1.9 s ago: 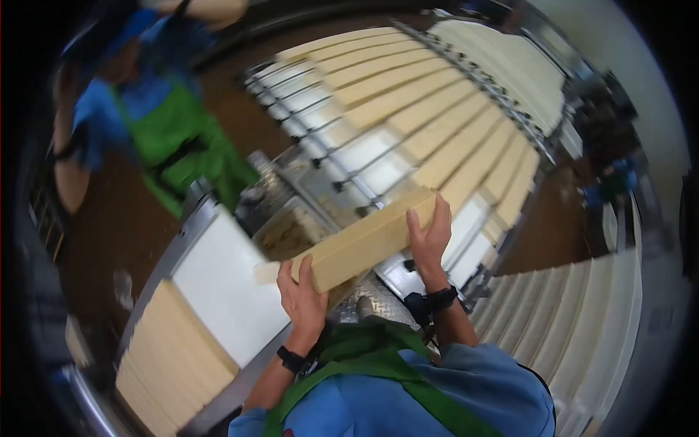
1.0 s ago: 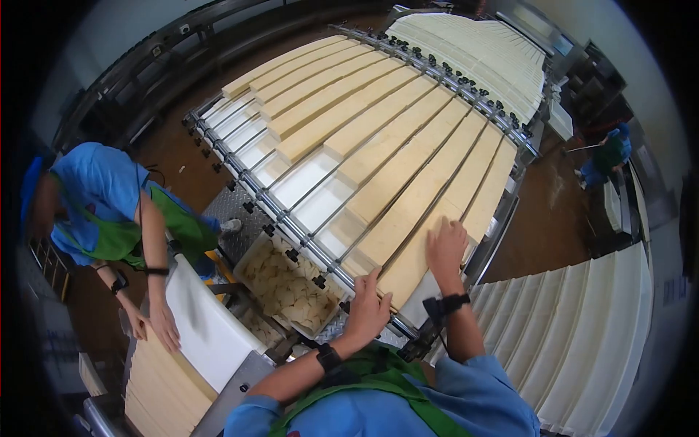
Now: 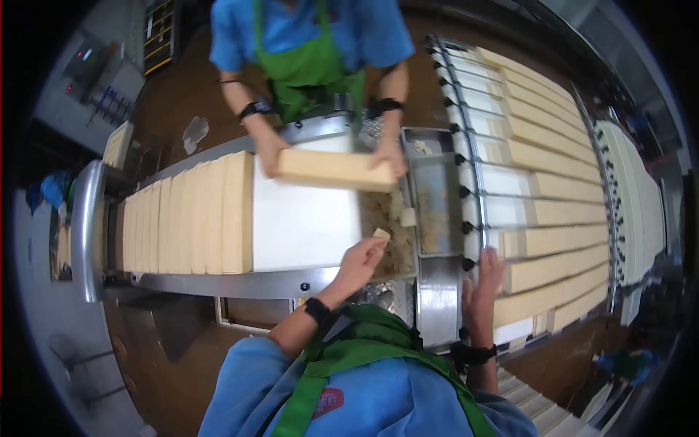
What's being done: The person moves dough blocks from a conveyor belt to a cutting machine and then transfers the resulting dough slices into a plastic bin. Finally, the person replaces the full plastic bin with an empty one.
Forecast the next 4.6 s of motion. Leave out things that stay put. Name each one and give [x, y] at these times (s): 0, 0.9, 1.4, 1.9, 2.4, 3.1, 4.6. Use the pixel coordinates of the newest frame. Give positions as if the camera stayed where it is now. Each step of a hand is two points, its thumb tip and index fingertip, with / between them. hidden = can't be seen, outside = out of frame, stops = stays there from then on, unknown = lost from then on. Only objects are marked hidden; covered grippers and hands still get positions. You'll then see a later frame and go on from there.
long dough block: [237, 213] [229, 212] [289, 201] [427, 238] [519, 352] [536, 354] [558, 355]
left hand: [381, 255]/[382, 240] [252, 258]/[223, 256] [278, 250]/[255, 230] [353, 250]/[346, 219] [460, 357]/[480, 329] [485, 359]/[491, 338] [485, 348]/[515, 327]
right hand: [466, 280]/[483, 252] [235, 173]/[241, 157] [313, 161]/[331, 151] [456, 227]/[478, 223] [549, 326]/[547, 328] [544, 320]/[555, 322] [492, 358]/[515, 337]

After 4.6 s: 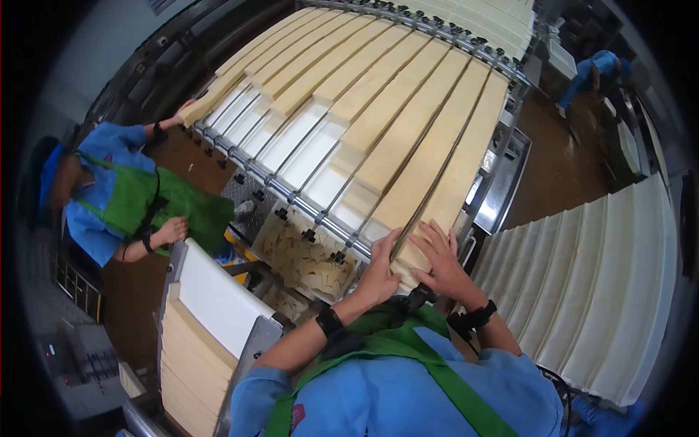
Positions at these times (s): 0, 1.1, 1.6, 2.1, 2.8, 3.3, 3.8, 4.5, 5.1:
long dough block: [437, 219] [352, 211] [352, 211] [352, 211] [352, 211] [352, 211] [352, 211] hidden hidden
long dough block: [202, 339] [207, 329] [209, 323] [207, 322] [217, 278] [271, 149] [288, 122] [297, 102] [281, 123]
left hand: [397, 274]/[399, 230] [231, 363]/[219, 376] [230, 356]/[215, 367] [228, 348]/[214, 362] [240, 320]/[211, 320] [250, 190]/[225, 164] [253, 162]/[237, 155] [236, 264]/[216, 255] [237, 331]/[231, 322]
right hand: [415, 274]/[411, 236] [191, 322]/[177, 314] [175, 312]/[168, 303] [174, 308]/[170, 295] [199, 252]/[197, 229] [293, 110]/[304, 96] [269, 145]/[276, 123] [259, 163]/[253, 160] [264, 160]/[251, 152]

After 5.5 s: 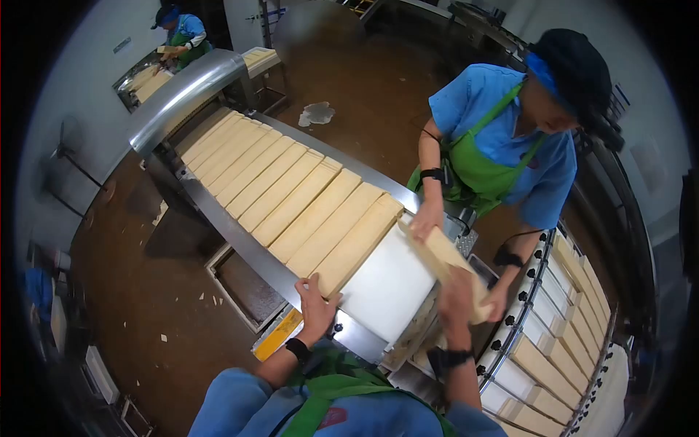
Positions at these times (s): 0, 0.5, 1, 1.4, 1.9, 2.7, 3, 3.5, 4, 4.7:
long dough block: [356, 246] [356, 242] [384, 260] [406, 281] [514, 378] [529, 389] stops
long dough block: hidden hidden hidden hidden hidden hidden [355, 239] [355, 239] [345, 236] [380, 257]
small dough slice: hidden hidden hidden hidden hidden [509, 365] [485, 337] hidden hidden hidden
left hand: [337, 296]/[314, 274] [340, 293]/[318, 267] [359, 296]/[341, 267] [360, 307]/[357, 275] [490, 377]/[516, 360] [503, 365]/[519, 355] [479, 342]/[494, 321] [355, 306]/[355, 300] [325, 284]/[307, 259] [346, 287]/[332, 257]
right hand: [446, 283]/[448, 269] [381, 210]/[392, 199] [411, 228]/[422, 219] [434, 271]/[450, 267] [540, 387]/[545, 390] [503, 373]/[523, 364] [500, 370]/[515, 358] [440, 305]/[450, 287] [368, 204]/[379, 193] [411, 233]/[430, 233]

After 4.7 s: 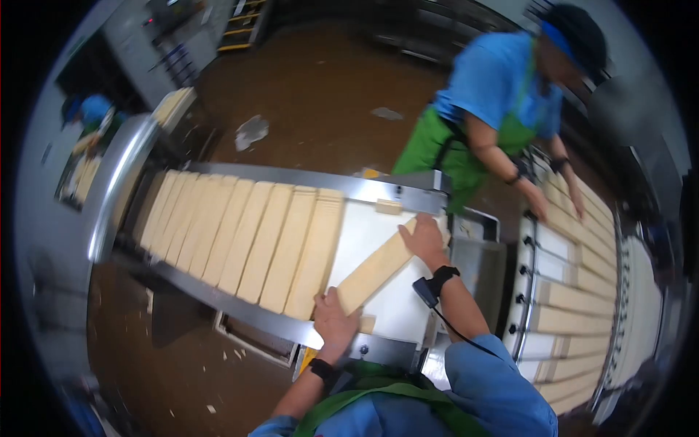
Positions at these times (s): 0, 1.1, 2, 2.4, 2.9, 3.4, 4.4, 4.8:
long dough block: [379, 268] [556, 354] [576, 358] [572, 353] [570, 354] [568, 354] [573, 358] [578, 359]
small dough slice: hidden hidden hidden [528, 349] [474, 319] hidden hidden hidden
left hand: [359, 312]/[333, 290] [533, 360]/[541, 337] [543, 348]/[552, 333] [524, 344]/[543, 329] [477, 322]/[475, 303] [439, 343]/[438, 335] [438, 355]/[439, 346] [433, 349]/[434, 340]
right hand: [398, 228]/[417, 219] [562, 335]/[561, 342] [546, 347]/[559, 343] [528, 349]/[544, 338] [528, 350]/[534, 341] [526, 347]/[534, 340] [526, 348]/[533, 340] [528, 348]/[529, 341]

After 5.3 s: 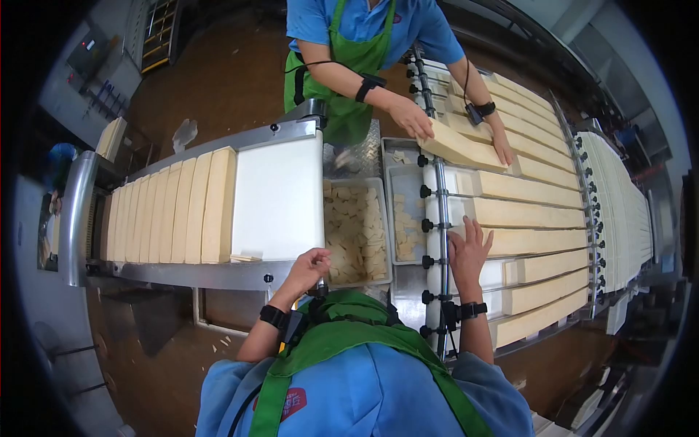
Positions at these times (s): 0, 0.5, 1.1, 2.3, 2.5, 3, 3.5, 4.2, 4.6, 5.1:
long dough block: [220, 205] [220, 205] [200, 205] [240, 191] [275, 186] [493, 270] [509, 284] [516, 282] [527, 280] [531, 271]
left hand: [329, 262]/[330, 254] [304, 256]/[305, 244] [233, 258]/[207, 259] [255, 244]/[227, 222] [258, 242]/[236, 219] [410, 282]/[427, 244] [451, 286]/[463, 265] [463, 285]/[469, 263] [473, 283]/[483, 262] [454, 275]/[483, 258]
right hand: [452, 243]/[450, 234] [454, 245]/[463, 214] [275, 196]/[271, 173] [279, 163]/[292, 153] [299, 168]/[318, 156] [509, 263]/[521, 266] [507, 258]/[516, 269] [507, 259]/[526, 265] [504, 267]/[522, 275] [460, 285]/[478, 263]

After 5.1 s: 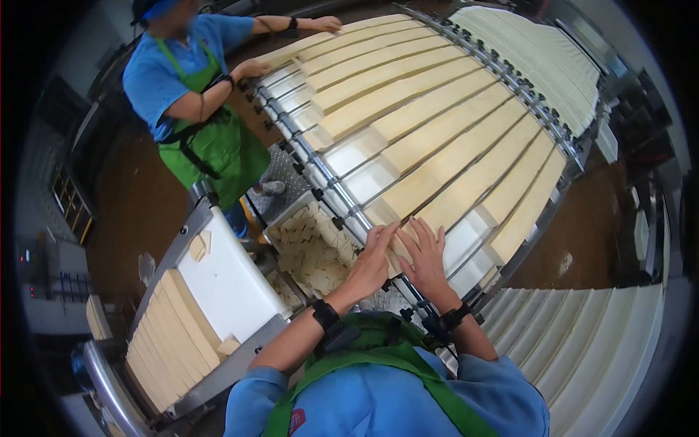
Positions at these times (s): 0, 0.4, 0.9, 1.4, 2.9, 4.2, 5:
long dough block: hidden hidden hidden [173, 335] [193, 307] [457, 259] [464, 243]
small dough slice: [391, 260] [322, 262] hidden hidden hidden hidden hidden
left hand: [381, 258]/[397, 222] [316, 266]/[308, 242] [327, 306]/[326, 298] [268, 322]/[274, 312] [214, 342]/[193, 340] [417, 285]/[412, 257] [345, 282]/[343, 251]
right hand: [399, 259]/[398, 229] [394, 262]/[386, 252] [394, 253]/[385, 246] [390, 256]/[380, 228] [192, 269]/[197, 252] [478, 214]/[489, 209] [426, 289]/[411, 272]

